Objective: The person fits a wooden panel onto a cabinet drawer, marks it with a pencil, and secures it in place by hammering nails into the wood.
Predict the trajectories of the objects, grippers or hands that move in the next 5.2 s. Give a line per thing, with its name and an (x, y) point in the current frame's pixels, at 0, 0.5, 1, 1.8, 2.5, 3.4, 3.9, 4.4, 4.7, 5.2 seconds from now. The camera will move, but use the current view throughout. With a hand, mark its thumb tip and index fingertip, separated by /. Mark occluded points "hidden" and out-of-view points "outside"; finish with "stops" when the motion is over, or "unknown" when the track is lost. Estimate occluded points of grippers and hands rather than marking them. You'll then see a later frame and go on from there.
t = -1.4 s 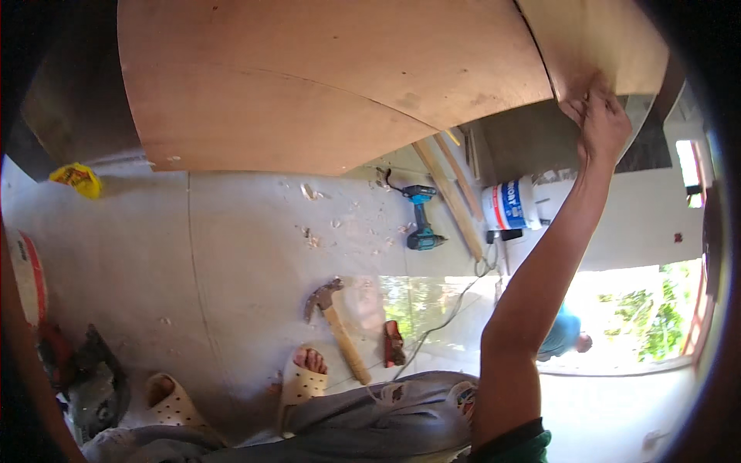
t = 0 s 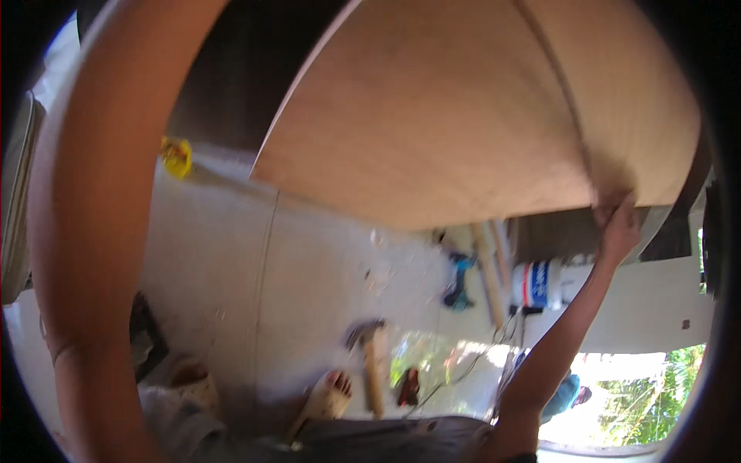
plywood drawer front panel: (625, 98) hidden hidden (653, 58) hidden hidden (641, 40) hidden hidden hidden
wooden-handled claw hammer: (372, 365) (372, 365) (372, 365) (372, 365) (372, 365) (372, 365) (372, 365) (372, 365) (372, 365) (421, 376)
small wood shaving: hidden hidden (386, 276) outside outside outside hidden hidden hidden hidden
right hand: (636, 197)/(625, 196) (394, 272)/(395, 270) (380, 272)/(382, 274) outside outside outside (356, 126)/(360, 127) (404, 330)/(411, 319) (388, 344)/(395, 342) (387, 330)/(392, 333)

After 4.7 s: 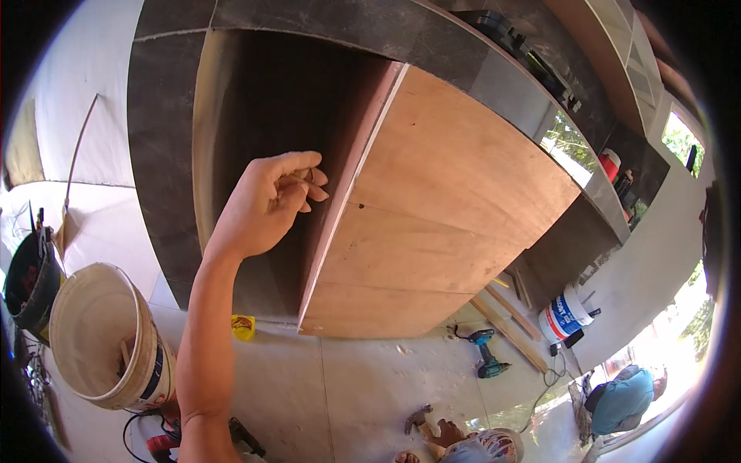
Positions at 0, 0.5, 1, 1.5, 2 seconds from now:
wooden-handled claw hammer: (425, 432) (461, 427) (499, 419) (493, 386) hidden
small metal nail: (310, 177) (335, 180) (364, 185) (400, 191) (420, 207)
left hand: (306, 179)/(320, 161) (337, 183)/(349, 155) (387, 175)/(401, 157) (394, 207)/(411, 177) (410, 217)/(429, 200)
right hand: (439, 431)/(445, 428) (435, 422)/(442, 424) (497, 388)/(497, 388) (477, 398)/(468, 387) (461, 416)/(448, 397)

